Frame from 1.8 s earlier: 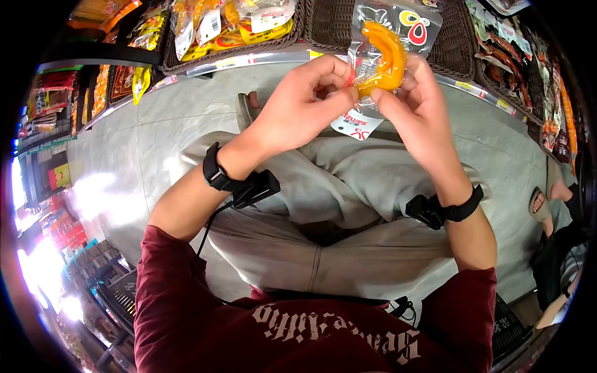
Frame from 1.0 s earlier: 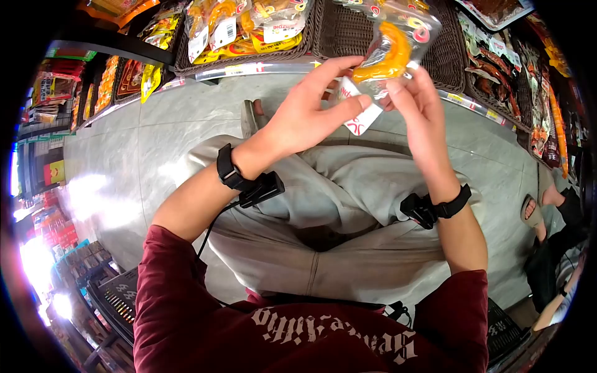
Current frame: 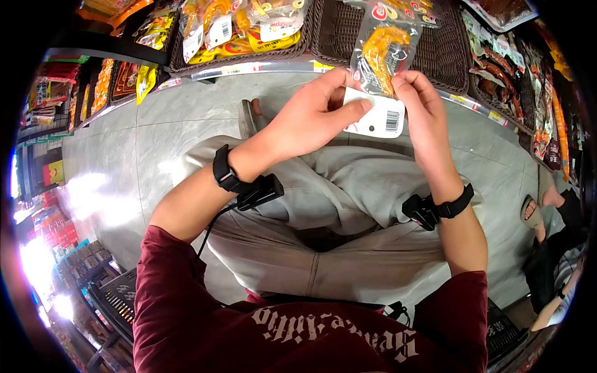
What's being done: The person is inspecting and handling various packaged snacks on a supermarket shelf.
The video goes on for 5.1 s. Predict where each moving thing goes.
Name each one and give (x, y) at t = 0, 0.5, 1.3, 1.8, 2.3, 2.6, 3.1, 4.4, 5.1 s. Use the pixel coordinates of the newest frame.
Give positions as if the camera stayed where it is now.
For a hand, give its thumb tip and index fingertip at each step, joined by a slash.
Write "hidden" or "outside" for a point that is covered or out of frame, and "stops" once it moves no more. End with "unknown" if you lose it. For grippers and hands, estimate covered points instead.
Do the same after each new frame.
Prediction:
clear packet of yellow chicken foot with white label: (382, 63) outside outside stops
clear packet of yellow chicken foot with white label: hidden hidden outside outside (355, 56) (368, 49) (370, 61) (374, 112) (374, 100)
left hand: (363, 106)/(361, 99) (280, 8)/(294, 5) (352, 64)/(358, 60) (345, 51)/(349, 51) (340, 85)/(342, 74) (352, 94)/(354, 85) (355, 90)/(353, 89) (352, 106)/(367, 80) (359, 118)/(362, 91)
right hand: (389, 83)/(385, 83) (323, 2)/outside (382, 29)/(382, 10) (379, 33)/(380, 26) (374, 89)/(381, 77) (392, 84)/(396, 73) (379, 101)/(379, 90) (411, 84)/(397, 67) (402, 90)/(410, 87)

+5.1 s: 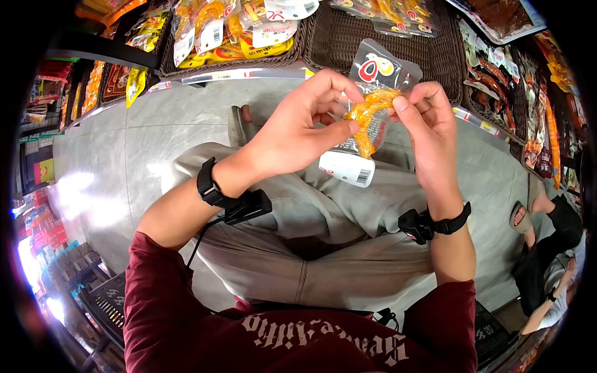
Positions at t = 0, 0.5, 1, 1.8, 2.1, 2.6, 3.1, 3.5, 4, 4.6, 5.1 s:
clear packet of yellow chicken foot with white label: (368, 114) (362, 106) (361, 107) (355, 107) (355, 107) (355, 107) (358, 111) (348, 94) (345, 80) (341, 77) (361, 72)
left hand: (352, 131)/(356, 104) (346, 117)/(338, 84) (344, 104)/(346, 88) (342, 99)/(346, 89) (341, 98)/(345, 87) (339, 99)/(341, 87) (342, 106)/(344, 92) (337, 88)/(337, 70) (340, 86)/(333, 66) (344, 94)/(332, 74) (351, 100)/(345, 81)
right hand: (396, 104)/(404, 100) (393, 99)/(396, 82) (386, 105)/(381, 93) (383, 103)/(378, 98) (389, 104)/(380, 97) (389, 100)/(382, 100) (390, 102)/(389, 106) (374, 111)/(366, 107) (360, 127)/(362, 114) (355, 130)/(359, 99) (369, 117)/(374, 111)

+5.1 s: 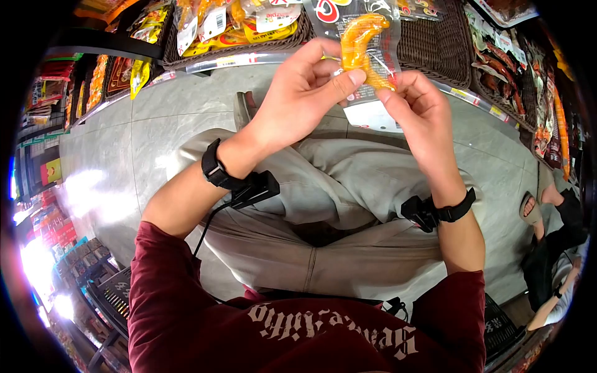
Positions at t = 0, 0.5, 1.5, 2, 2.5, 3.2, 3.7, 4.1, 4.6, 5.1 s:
clear packet of yellow chicken foot with white label: (366, 52) (350, 61) (363, 87) (373, 103) (378, 96) (386, 89) (388, 86) (385, 81) stops
left hand: (357, 80)/(350, 62) (369, 87)/(366, 86) (360, 109)/(371, 108) (359, 140)/(364, 142) (363, 135)/(370, 134) (365, 130)/(376, 124) (359, 126)/(380, 115) (357, 125)/(377, 115) (360, 130)/(379, 116) (361, 130)/(377, 115)
right hand: (376, 98)/(382, 92) (376, 98)/(389, 89) (373, 118)/(362, 105) (370, 139)/(358, 130) (373, 125)/(361, 121) (375, 120)/(363, 112) (385, 119)/(373, 101) (376, 122)/(364, 104) (375, 123)/(367, 109) (373, 117)/(369, 109)

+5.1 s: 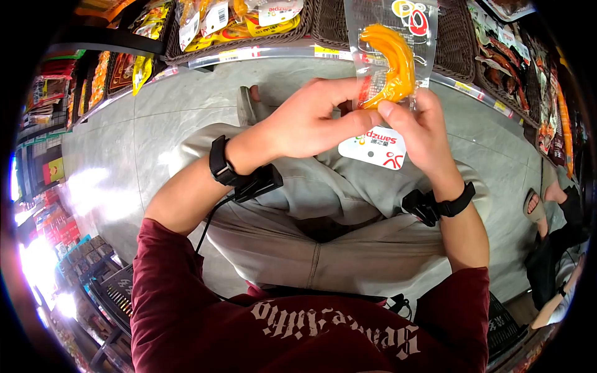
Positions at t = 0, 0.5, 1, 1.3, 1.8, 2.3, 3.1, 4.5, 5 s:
clear packet of yellow chicken foot with white label: (388, 73) (388, 85) (372, 103) (378, 113) (379, 115) (381, 122) (382, 86) (365, 90) (367, 86)
left hand: (365, 122)/(381, 108) (366, 129)/(368, 127) (356, 83)/(365, 88) (362, 100)/(368, 105) (362, 101)/(366, 110) (363, 113)/(360, 119) (366, 98)/(367, 92) (362, 97)/(367, 98) (358, 97)/(360, 98)
right hand: (376, 110)/(373, 102) (397, 92)/(387, 87) (373, 107)/(377, 106) (382, 106)/(371, 102) (379, 110)/(367, 93) (379, 112)/(374, 103) (394, 83)/(386, 68) (381, 77)/(379, 75) (374, 85)/(377, 75)

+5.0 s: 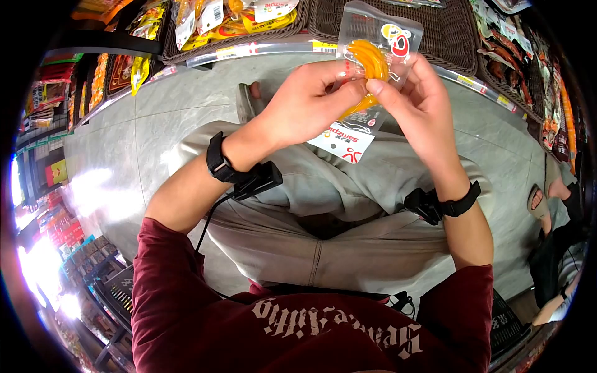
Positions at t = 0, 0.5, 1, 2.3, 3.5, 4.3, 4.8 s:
clear packet of yellow chicken foot with white label: (368, 80) (377, 69) (367, 75) (374, 71) (381, 68) (389, 69) (380, 67)
left hand: (358, 92)/(360, 93) (366, 80)/(374, 73) (357, 66)/(365, 85) (365, 73)/(344, 58) (357, 78)/(358, 59) (358, 74)/(356, 75) (352, 61)/(354, 62)
right hand: (374, 79)/(377, 69) (385, 71)/(394, 51) (378, 79)/(389, 57) (415, 62)/(382, 63) (381, 81)/(383, 70) (387, 80)/(390, 73) (371, 94)/(366, 79)

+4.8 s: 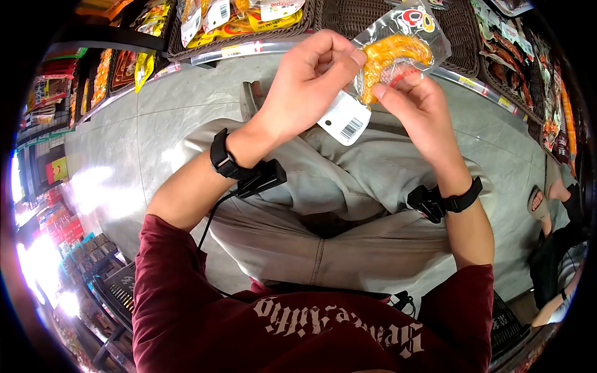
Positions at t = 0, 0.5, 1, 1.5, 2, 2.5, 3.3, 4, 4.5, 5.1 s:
clear packet of yellow chicken foot with white label: (384, 67) (393, 60) (392, 52) (373, 52) (375, 49) (379, 46) (381, 46) (383, 41) (346, 47) (353, 50)
left hand: (358, 61)/(359, 62) (375, 90)/(368, 76) (371, 88)/(368, 72) (376, 89)/(380, 71) (369, 74)/(371, 71) (370, 75)/(368, 70) (372, 75)/(371, 69) (363, 64)/(328, 52) (376, 93)/(370, 79) (356, 71)/(368, 73)
right hand: (375, 94)/(370, 79) (386, 87)/(381, 73) (384, 86)/(386, 71) (388, 91)/(390, 82) (388, 88)/(384, 74) (388, 85)/(387, 68) (389, 84)/(389, 70) (383, 80)/(382, 61) (366, 100)/(366, 64) (393, 77)/(398, 54)

